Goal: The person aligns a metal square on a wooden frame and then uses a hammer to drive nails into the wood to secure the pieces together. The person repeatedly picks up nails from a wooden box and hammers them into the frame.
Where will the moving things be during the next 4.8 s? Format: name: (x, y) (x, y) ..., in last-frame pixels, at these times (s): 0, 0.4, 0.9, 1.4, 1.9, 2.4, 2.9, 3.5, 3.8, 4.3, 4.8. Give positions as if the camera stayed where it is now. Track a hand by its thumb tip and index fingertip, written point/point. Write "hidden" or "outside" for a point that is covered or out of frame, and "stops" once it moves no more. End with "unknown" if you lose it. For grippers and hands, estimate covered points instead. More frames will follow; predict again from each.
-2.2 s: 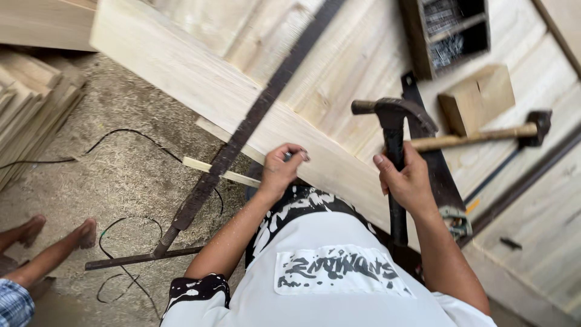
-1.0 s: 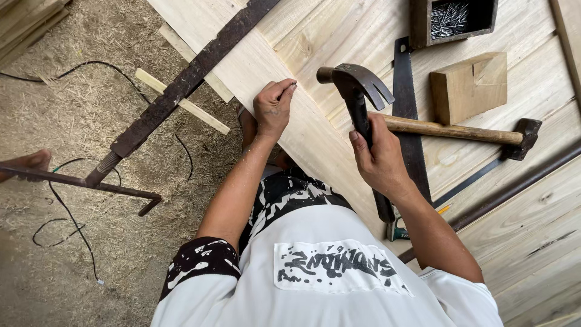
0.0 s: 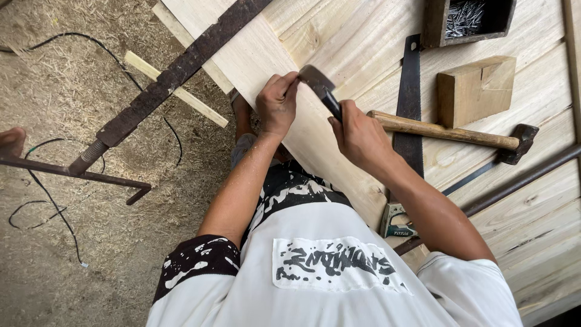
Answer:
claw hammer with black handle: (333, 104) (338, 104) (333, 102) (335, 97) (329, 100) (340, 99) (347, 108) (388, 153) (409, 118) (448, 67) (501, 47)
handful of small nails: hidden hidden hidden hidden (273, 101) (272, 102) (271, 103) (340, 144) (370, 124) (407, 67) (425, 40)
left hand: (297, 82)/(297, 76) (299, 83)/(299, 78) (300, 85)/(299, 80) (300, 83)/(294, 84) (284, 94)/(280, 93) (286, 99)/(282, 99) (286, 100)/(281, 100) (328, 115)/(351, 118) (367, 97)/(388, 98) (410, 47)/(426, 50) (443, 24)/(448, 32)
right hand: (333, 120)/(344, 109) (336, 122)/(348, 111) (336, 116)/(348, 109) (332, 116)/(347, 111) (332, 112)/(344, 105) (335, 117)/(347, 108) (338, 126)/(351, 115) (363, 163)/(378, 152) (383, 124)/(401, 110) (425, 64)/(440, 62) (471, 48)/(486, 50)

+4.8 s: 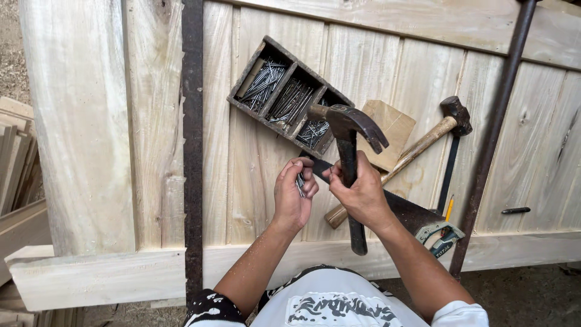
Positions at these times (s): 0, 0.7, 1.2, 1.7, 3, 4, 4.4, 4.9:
claw hammer with black handle: (348, 156) (407, 125) (389, 62) outside (317, 7) outside outside (324, 5)
handful of small nails: (300, 184) hidden hidden hidden hidden outside outside outside
small steel nail: (330, 172) (367, 125) outside stops
left hand: (301, 164)/(310, 163) (361, 124)/(360, 124) (274, 1)/outside outside outside outside outside outside
right hand: (330, 175)/(340, 167) (384, 141)/(392, 134) (377, 72)/(385, 80) (337, 8)/outside (315, 21)/(331, 16) (321, 8)/(329, 2) (317, 4)/outside (321, 11)/(333, 8)

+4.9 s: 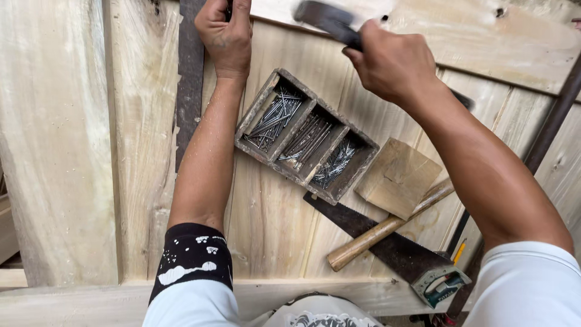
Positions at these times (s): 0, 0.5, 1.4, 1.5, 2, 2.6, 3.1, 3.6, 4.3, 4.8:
claw hammer with black handle: (356, 40) (362, 31) (480, 110) (487, 189) (444, 304) outside outside outside outside outside
handful of small nails: (227, 13) (234, 22) hidden hidden hidden outside hidden hidden hidden hidden
small steel nail: hidden hidden hidden hidden hidden hidden hidden outside (339, 295) (339, 298)
left hand: outside/(244, 7) outside/(257, 0) (267, 134)/(282, 105) (328, 204)/(343, 180) (422, 305)/(423, 288) outside/(420, 320) outside outside (341, 302)/(337, 296) (341, 304)/(338, 300)
right hand: (351, 48)/(366, 44) (358, 40)/(377, 33) (446, 128)/(458, 128) (447, 203)/(456, 197) (423, 317)/(427, 312) outside outside outside outside outside

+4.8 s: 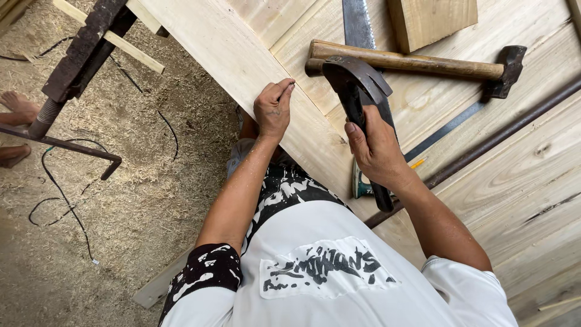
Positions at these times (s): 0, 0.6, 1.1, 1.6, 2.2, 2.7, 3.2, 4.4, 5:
claw hammer with black handle: (358, 111) (335, 97) (320, 96) (320, 93) (332, 94) (326, 97) (325, 97) (330, 105) (370, 126)
left hand: (292, 85)/(291, 80) (292, 86)/(292, 83) (291, 84)/(291, 79) (290, 84)/(290, 79) (292, 88)/(287, 89) (281, 98)/(275, 101) (276, 101)/(268, 104) (277, 103)/(268, 105) (293, 118)/(303, 104)
right hand: (347, 124)/(351, 120) (330, 114)/(340, 109) (321, 108)/(335, 105) (321, 107)/(335, 101) (324, 112)/(336, 96) (322, 115)/(333, 96) (320, 112)/(328, 97) (325, 124)/(334, 113) (344, 143)/(360, 136)

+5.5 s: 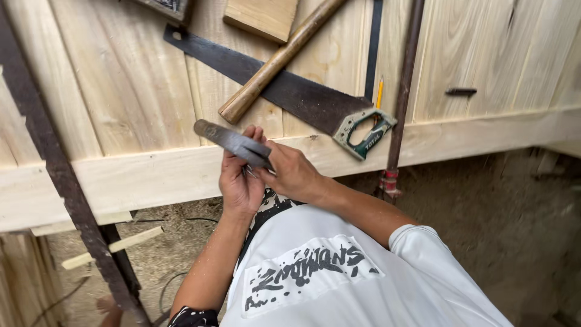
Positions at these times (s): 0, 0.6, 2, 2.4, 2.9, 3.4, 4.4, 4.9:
claw hammer with black handle: (255, 156) (285, 136) outside outside outside outside outside outside
handful of small nails: (248, 170) (259, 170) hidden hidden hidden hidden outside outside
small steel nail: hidden (267, 155) outside outside outside outside outside hidden
left hand: (244, 154)/(245, 135) (258, 158)/(261, 149) outside outside outside outside outside outside
right hand: (258, 172)/(261, 151) (280, 157)/(286, 146) outside outside outside outside outside outside

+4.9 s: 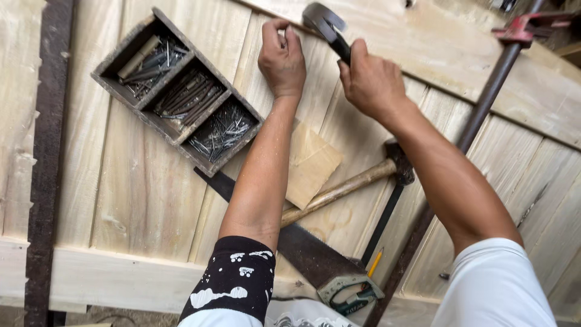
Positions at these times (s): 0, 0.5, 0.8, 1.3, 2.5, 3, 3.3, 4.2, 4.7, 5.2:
claw hammer with black handle: (340, 47) (356, 55) (352, 48) (428, 172) (473, 174) (481, 169) (503, 171) (450, 107) (440, 105) (430, 97)
handful of small nails: (281, 40) (289, 53) (281, 45) (337, 164) hidden hidden hidden hidden hidden hidden
small steel nail: hidden hidden hidden hidden (433, 187) (417, 161) (388, 72) stops
left hand: (288, 33)/(285, 30) (290, 40)/(287, 37) (293, 31)/(291, 28) (336, 144)/(346, 124) (421, 180)/(425, 188) (420, 159)/(417, 159) (389, 76)/(389, 70) stops
right hand: (342, 60)/(356, 52) (352, 67)/(368, 62) (354, 62)/(369, 59) (387, 184)/(402, 175) (446, 185)/(456, 184) (455, 175)/(465, 176) (477, 175)/(486, 181) (444, 119)/(455, 116) (435, 116)/(450, 113) (428, 109)/(442, 110)

